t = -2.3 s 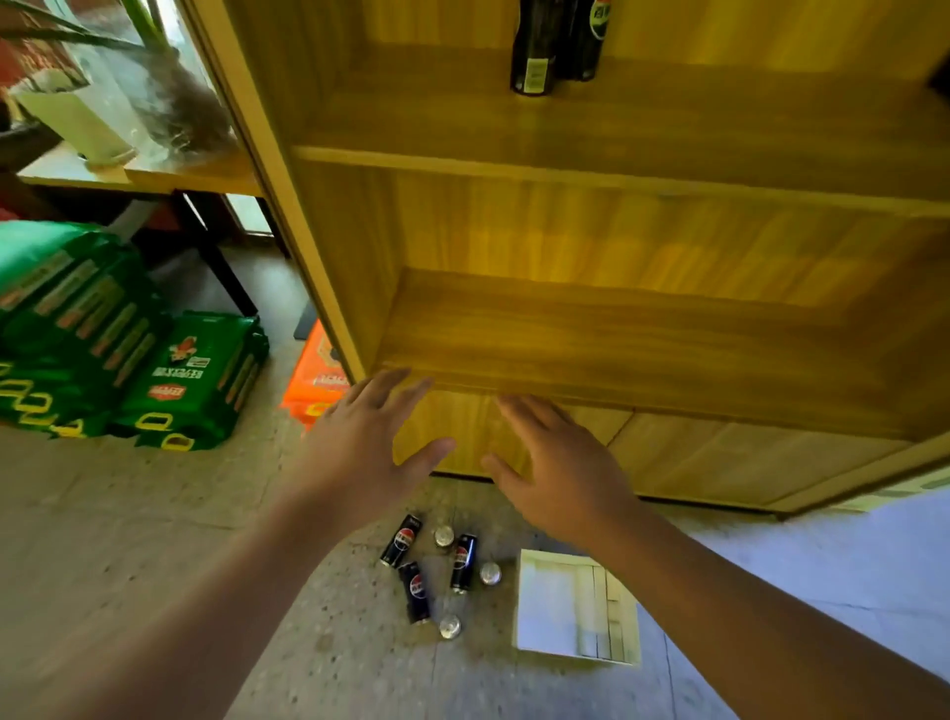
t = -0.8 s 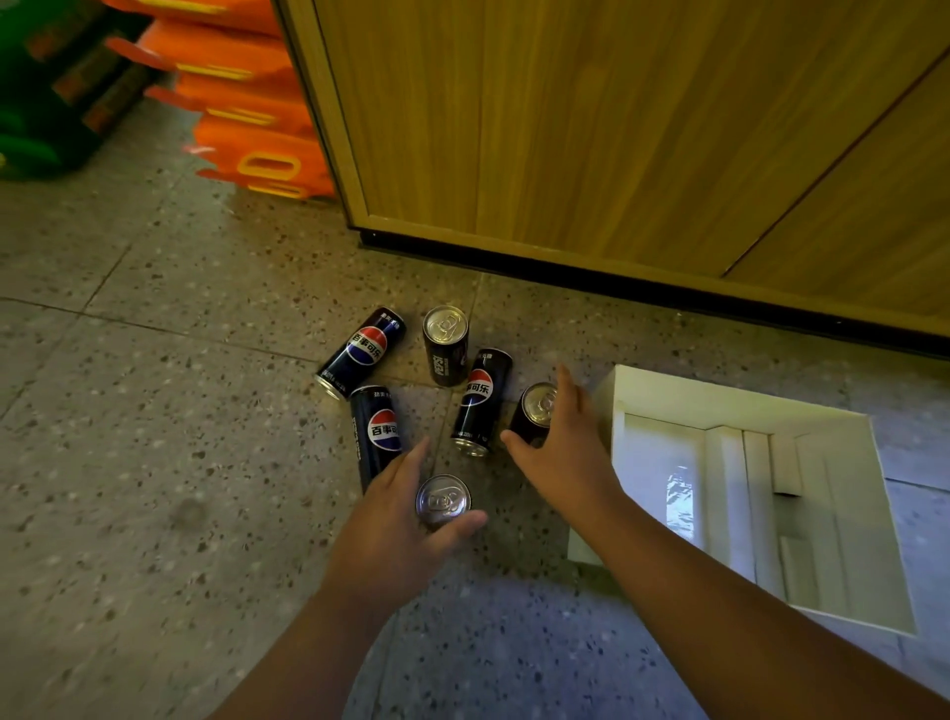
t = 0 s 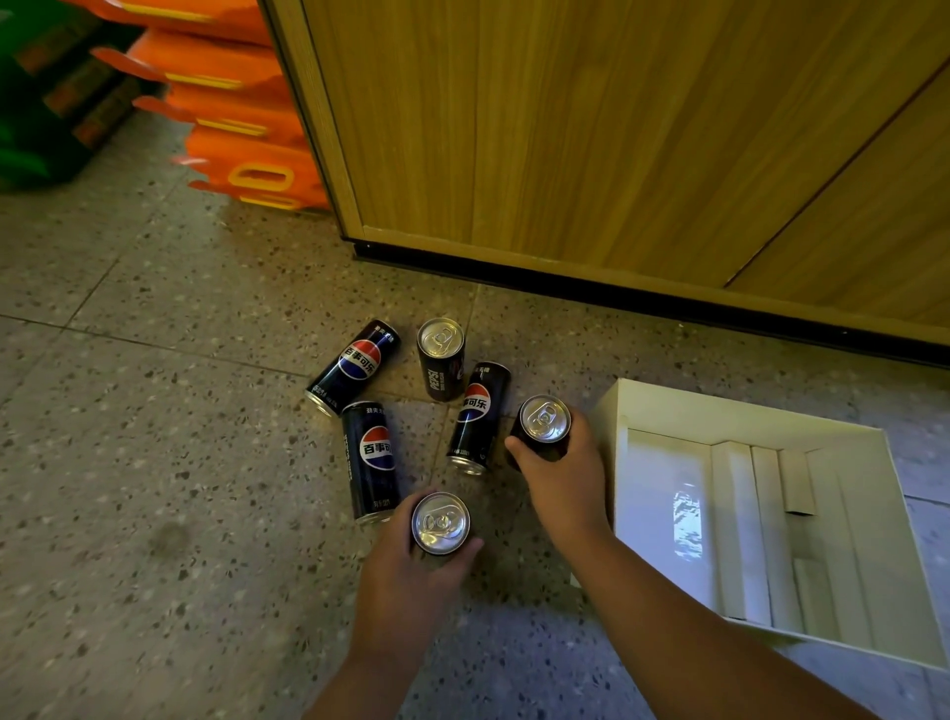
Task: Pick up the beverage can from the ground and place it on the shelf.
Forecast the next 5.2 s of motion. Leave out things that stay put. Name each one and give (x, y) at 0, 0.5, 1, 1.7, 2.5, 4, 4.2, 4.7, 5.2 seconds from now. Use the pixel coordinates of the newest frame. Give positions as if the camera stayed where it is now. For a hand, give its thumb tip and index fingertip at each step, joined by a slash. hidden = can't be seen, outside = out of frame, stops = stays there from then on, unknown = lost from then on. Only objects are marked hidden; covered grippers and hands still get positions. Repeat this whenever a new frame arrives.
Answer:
black Pepsi can: (439, 528) (441, 438) hidden hidden hidden hidden hidden hidden hidden
black Pepsi can: (540, 430) (546, 404) outside hidden hidden hidden hidden hidden hidden
left hand: (481, 552)/(442, 497) (485, 464)/(440, 419) outside unknown
right hand: (509, 437)/(549, 405) (510, 409)/(555, 374) (742, 22)/outside unknown

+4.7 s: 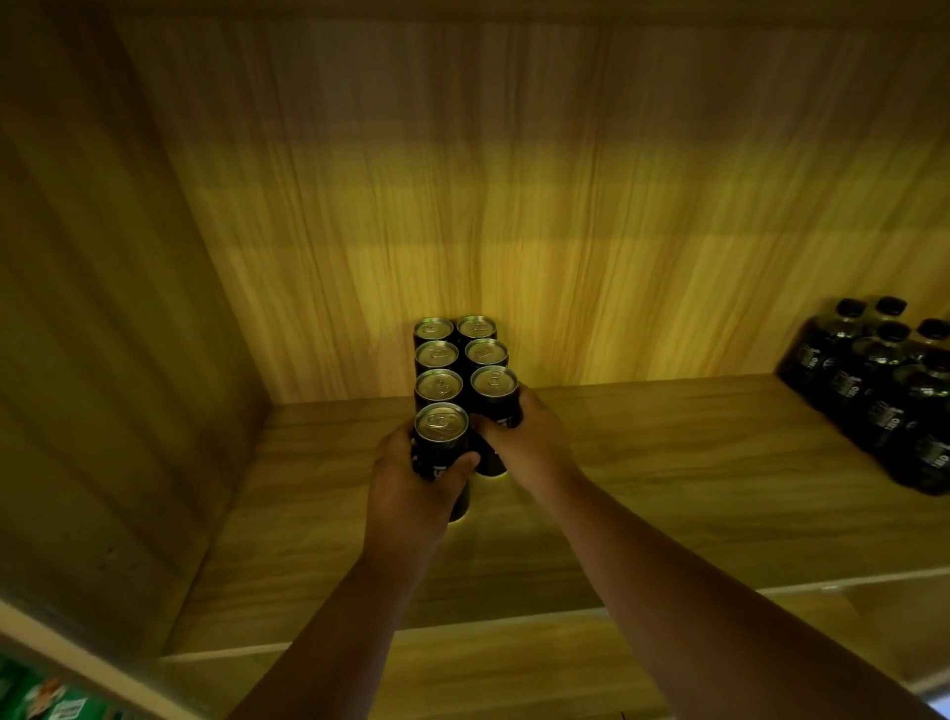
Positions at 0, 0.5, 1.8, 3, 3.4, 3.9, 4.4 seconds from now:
left hand: (476, 458)/(442, 421) (457, 472)/(418, 422) outside outside outside outside outside
right hand: (463, 416)/(483, 386) (503, 471)/(536, 421) outside outside outside outside outside

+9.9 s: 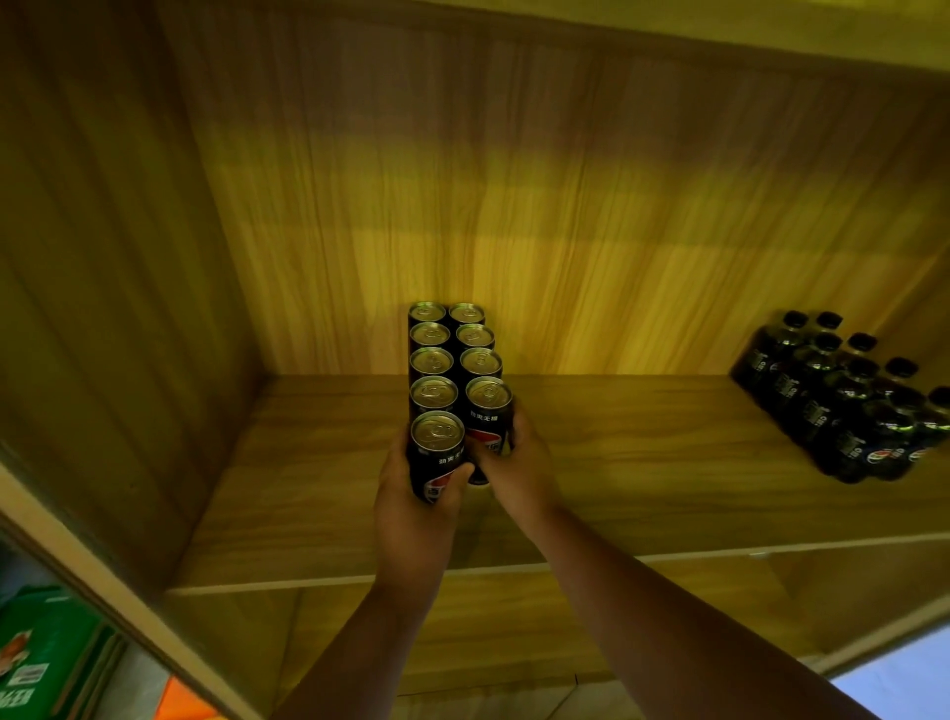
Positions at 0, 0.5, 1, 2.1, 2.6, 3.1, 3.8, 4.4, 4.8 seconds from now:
left hand: (469, 470)/(426, 420) (437, 515)/(401, 466) (525, 717)/(451, 581) outside outside outside outside outside outside
right hand: (463, 438)/(485, 395) (519, 484)/(539, 443) (648, 675)/(638, 552) outside outside outside outside outside outside

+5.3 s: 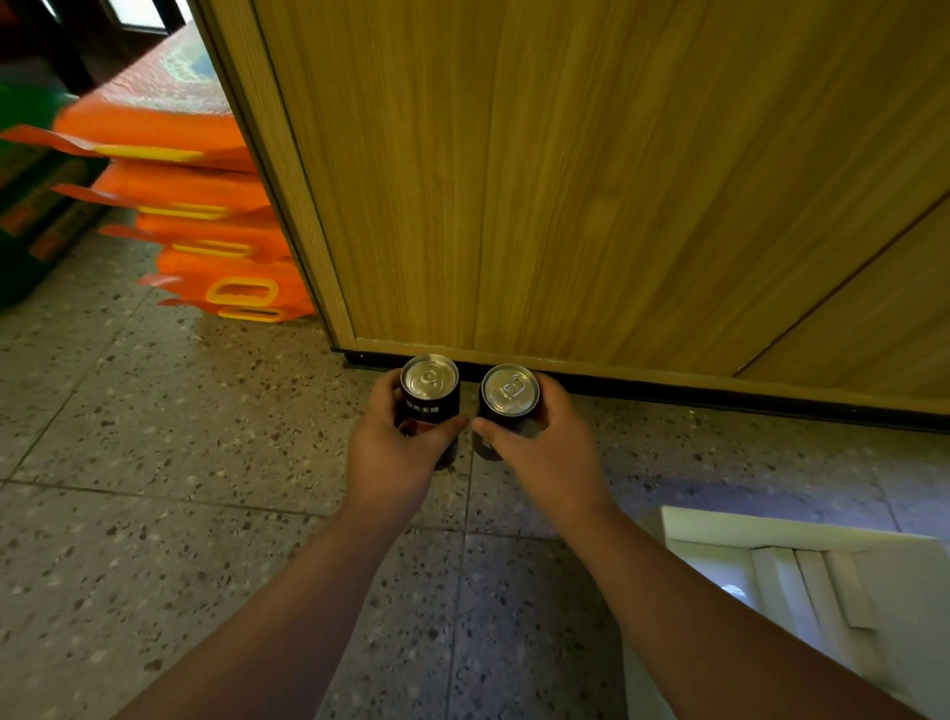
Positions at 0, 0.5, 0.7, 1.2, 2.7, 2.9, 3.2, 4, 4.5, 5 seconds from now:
black Pepsi can: (427, 408) (471, 25) hidden hidden hidden hidden hidden hidden hidden hidden
black Pepsi can: (505, 410) (681, 113) hidden hidden hidden hidden hidden hidden hidden hidden
left hand: (467, 421)/(423, 369) (575, 74)/outside unknown
right hand: (470, 422)/(508, 373) (625, 78)/(674, 21) unknown

